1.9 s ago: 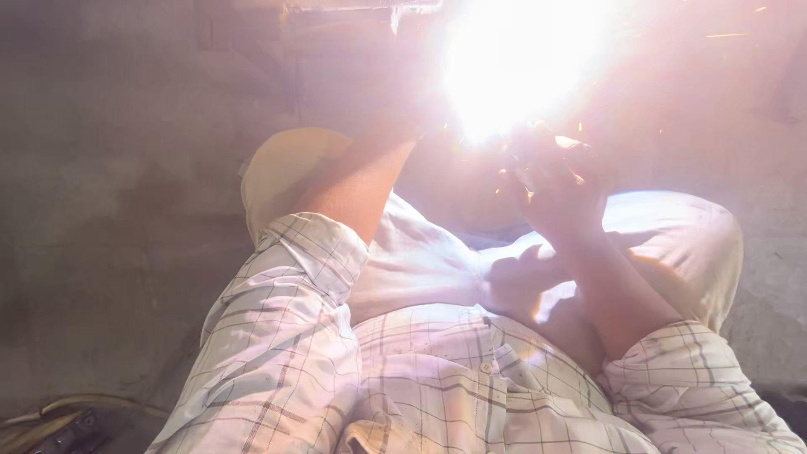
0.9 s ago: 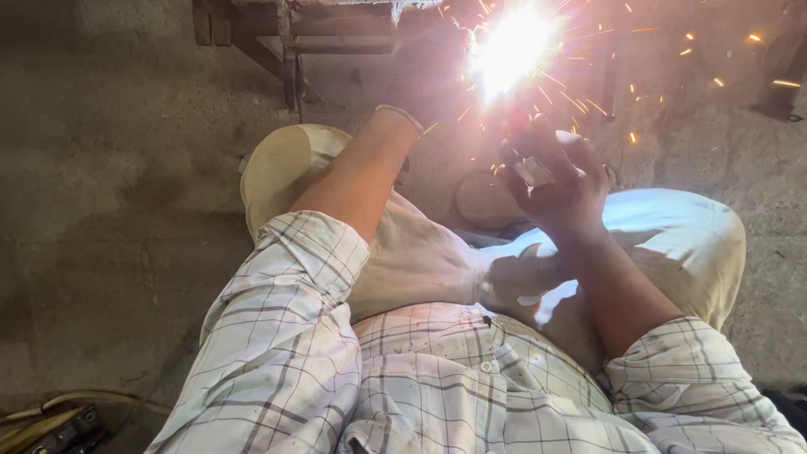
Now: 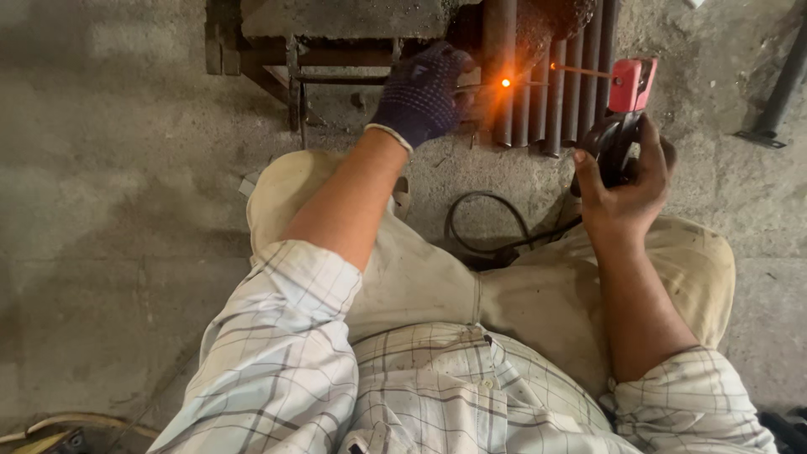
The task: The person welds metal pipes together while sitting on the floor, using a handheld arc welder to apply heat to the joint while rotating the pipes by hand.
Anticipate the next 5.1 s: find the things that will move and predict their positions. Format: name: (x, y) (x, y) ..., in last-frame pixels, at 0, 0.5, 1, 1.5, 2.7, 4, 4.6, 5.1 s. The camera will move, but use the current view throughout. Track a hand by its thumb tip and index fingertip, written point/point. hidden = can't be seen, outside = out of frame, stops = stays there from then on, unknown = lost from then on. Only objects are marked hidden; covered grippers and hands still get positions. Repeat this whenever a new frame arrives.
red and black electrode holder: (623, 120) (568, 100) (517, 102) (507, 101) (520, 103) (567, 116) (563, 117) (565, 105)
small flat metal plate: (499, 84) (486, 102) stops
left hand: (468, 84)/(465, 64) outside outside (438, 7)/(427, 5) outside outside outside outside
right hand: (583, 156)/(638, 120) (545, 155)/(588, 98) (508, 156)/(536, 95) (502, 145)/(515, 95) (505, 146)/(513, 97) (542, 151)/(572, 109) (537, 145)/(558, 108) (544, 152)/(579, 101)

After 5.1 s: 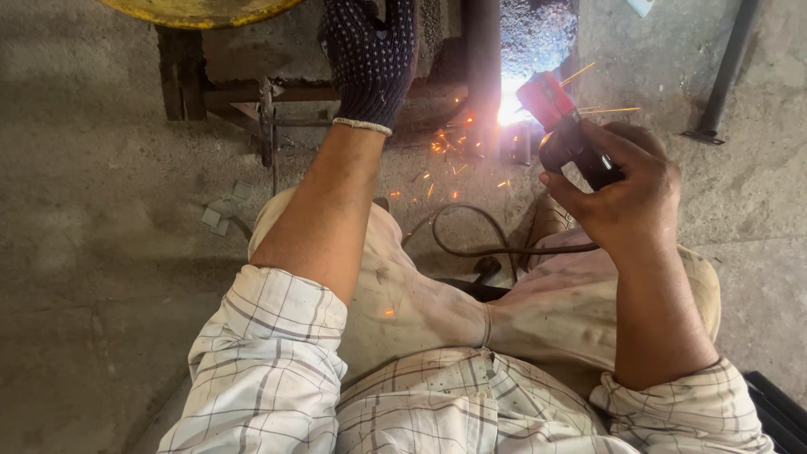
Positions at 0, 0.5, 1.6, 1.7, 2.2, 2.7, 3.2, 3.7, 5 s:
red and black electrode holder: (570, 131) (568, 135) (530, 197) (524, 192) (521, 188) (518, 185) (521, 181) (523, 177) (622, 195)
dark steel pipe: (482, 53) (482, 53) (482, 53) (482, 53) (482, 53) (482, 53) (482, 53) (482, 53) outside
small flat metal plate: hidden hidden (481, 122) (481, 122) hidden hidden hidden hidden (460, 150)
left hand: outside outside outside outside outside outside outside outside (481, 3)/outside
right hand: (550, 176)/(583, 128) (548, 176)/(576, 130) (514, 222)/(548, 181) (510, 219)/(539, 177) (498, 211)/(521, 169) (503, 205)/(515, 171) (501, 205)/(528, 163) (501, 208)/(525, 169) (606, 199)/(607, 196)

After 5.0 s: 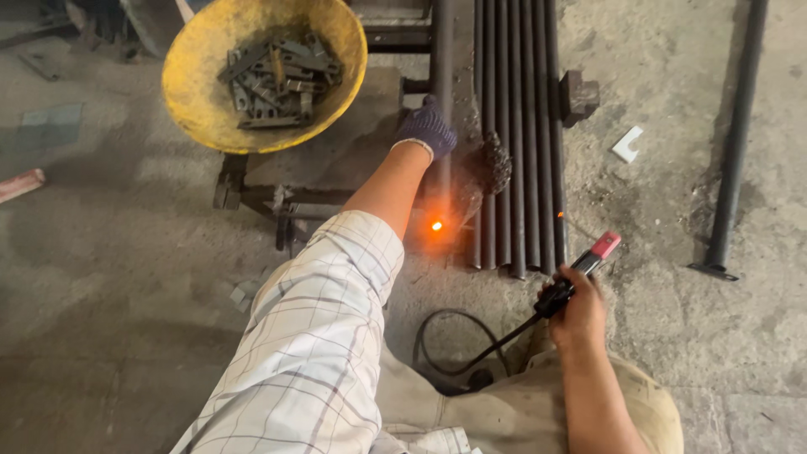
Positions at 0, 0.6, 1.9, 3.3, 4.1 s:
red and black electrode holder: (583, 267) (579, 283) (577, 324) (585, 330) (581, 289)
dark steel pipe: (440, 107) (438, 82) (638, 132) stops
dark steel pipe: (478, 126) (478, 126) (478, 126) (478, 126) (500, 78)
small flat metal plate: (436, 231) (428, 230) (588, 245) stops
left hand: (448, 130)/(425, 92) (438, 131)/(417, 95) (575, 173)/(570, 179) (450, 274)/(431, 272) (533, 108)/(534, 113)
right hand: (568, 271)/(570, 269) (564, 282)/(569, 281) (561, 320)/(567, 321) (574, 333)/(578, 335) (565, 289)/(572, 288)

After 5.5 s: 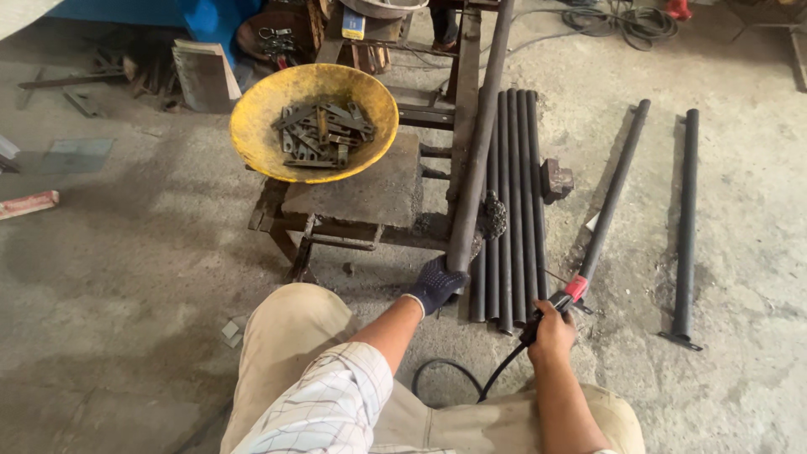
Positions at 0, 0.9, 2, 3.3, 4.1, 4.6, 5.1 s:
red and black electrode holder: (556, 306) (558, 296) (559, 291) (556, 287) (555, 286) (554, 290) (555, 301)
dark steel pipe: (482, 132) (448, 141) (451, 171) (454, 186) (456, 182) (463, 179) (463, 179)
left hand: (469, 275)/(463, 265) (452, 246)/(452, 254) (455, 226)/(457, 235) (447, 227)/(450, 234) (445, 219)/(447, 228) (436, 212)/(419, 230) (314, 145)/(307, 140)
right hand: (540, 300)/(548, 305) (540, 296)/(548, 299) (540, 291)/(549, 293) (539, 287)/(548, 288) (538, 288)/(546, 290) (537, 294)/(547, 295) (537, 304)/(547, 302)

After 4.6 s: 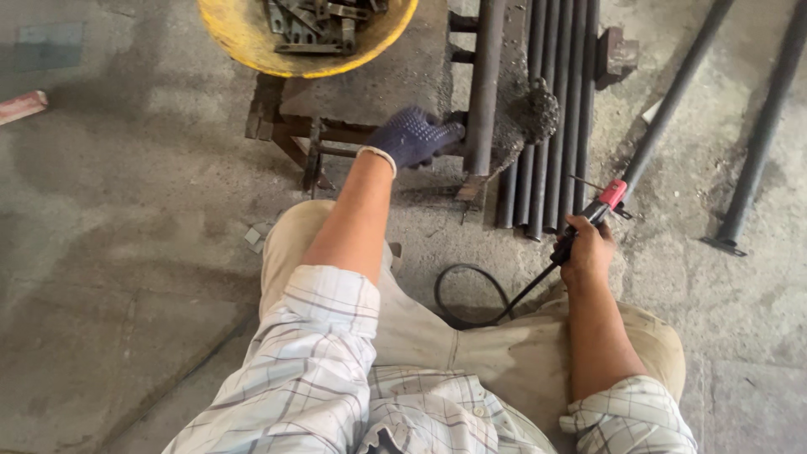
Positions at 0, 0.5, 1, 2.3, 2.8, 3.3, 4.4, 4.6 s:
red and black electrode holder: (593, 214) (591, 226) (585, 232) (594, 206) (592, 206) (582, 199) (535, 193) (530, 192)
left hand: (460, 124)/(439, 146) (307, 38)/(298, 31) (299, 64)/(301, 59) (455, 167)/(454, 164) (456, 166)/(455, 160) (458, 163)/(458, 152) stops
right hand: (572, 219)/(583, 219) (570, 229)/(581, 227) (561, 234)/(573, 233) (578, 210)/(582, 212) (572, 214)/(580, 210) (558, 215)/(574, 203) (501, 223)/(553, 187) (497, 221)/(545, 187)

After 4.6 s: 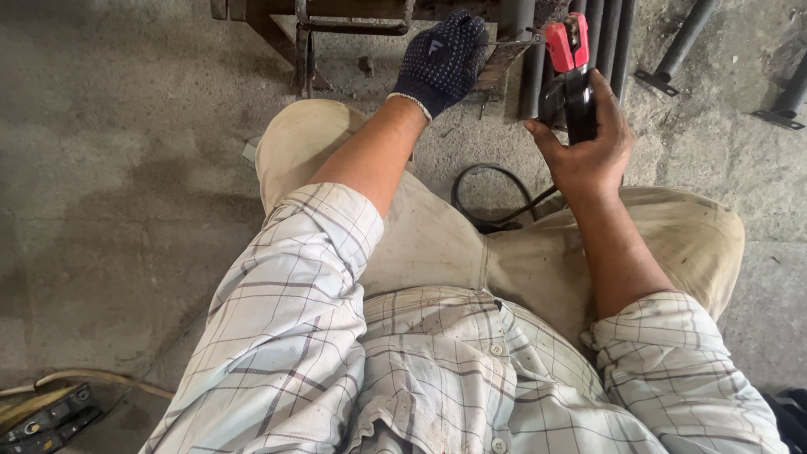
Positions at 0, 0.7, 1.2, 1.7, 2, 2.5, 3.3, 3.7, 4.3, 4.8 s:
red and black electrode holder: (574, 81) hidden hidden (571, 82) (566, 80) (654, 77) (626, 98) (625, 88) (576, 46) (620, 45)
small flat metal plate: (517, 42) hidden hidden hidden hidden (518, 39) (518, 55) (515, 58) (514, 58) (503, 59)
left hand: (475, 41)/(476, 23) (479, 46)/(479, 35) (478, 41)/(481, 32) (477, 39)/(481, 30) (475, 41)/(478, 28) (479, 52)/(476, 23) (470, 58)/(470, 49) (466, 65)/(468, 46) (464, 60)/(466, 47) (458, 35)/outside
right hand: (527, 124)/(596, 72) (530, 129)/(589, 78) (538, 133)/(585, 93) (535, 126)/(589, 73) (533, 124)/(580, 73) (642, 82)/(637, 79) (648, 99)/(614, 109) (632, 98)/(607, 106) (587, 79)/(558, 76) (581, 98)/(633, 48)

